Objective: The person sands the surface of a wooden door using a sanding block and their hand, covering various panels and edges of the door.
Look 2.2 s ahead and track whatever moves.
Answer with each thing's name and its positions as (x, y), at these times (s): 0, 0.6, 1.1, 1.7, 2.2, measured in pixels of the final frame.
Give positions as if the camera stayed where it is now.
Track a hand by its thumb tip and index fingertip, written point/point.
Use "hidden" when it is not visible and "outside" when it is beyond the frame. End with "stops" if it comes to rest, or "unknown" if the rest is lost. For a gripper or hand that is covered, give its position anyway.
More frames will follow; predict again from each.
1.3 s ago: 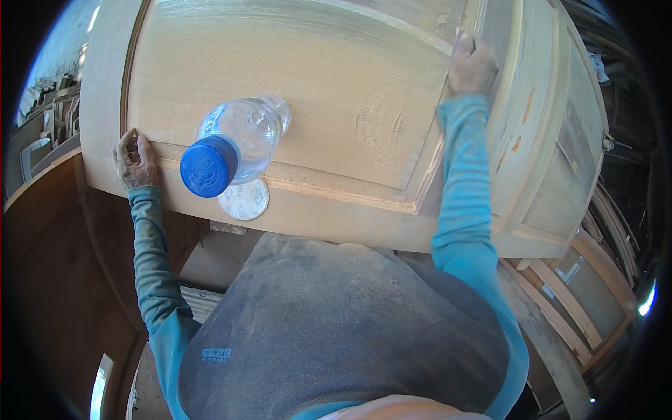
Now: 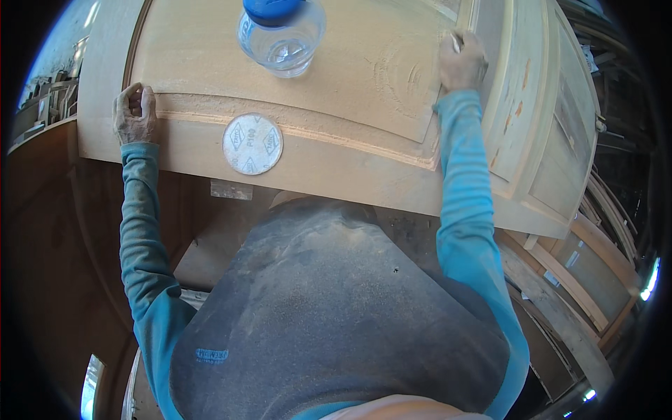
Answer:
small folded piece of sandpaper: (457, 43) (475, 43) (480, 37) (471, 56) (463, 74)
left hand: (150, 88)/(140, 84) (151, 79)/(145, 74) (154, 78)/(147, 72) (151, 87)/(143, 81) (150, 88)/(144, 81)
right hand: (450, 42)/(457, 38) (465, 44)/(473, 43) (468, 38)/(473, 38) (474, 3)/(478, 4) (459, 64)/(460, 63)

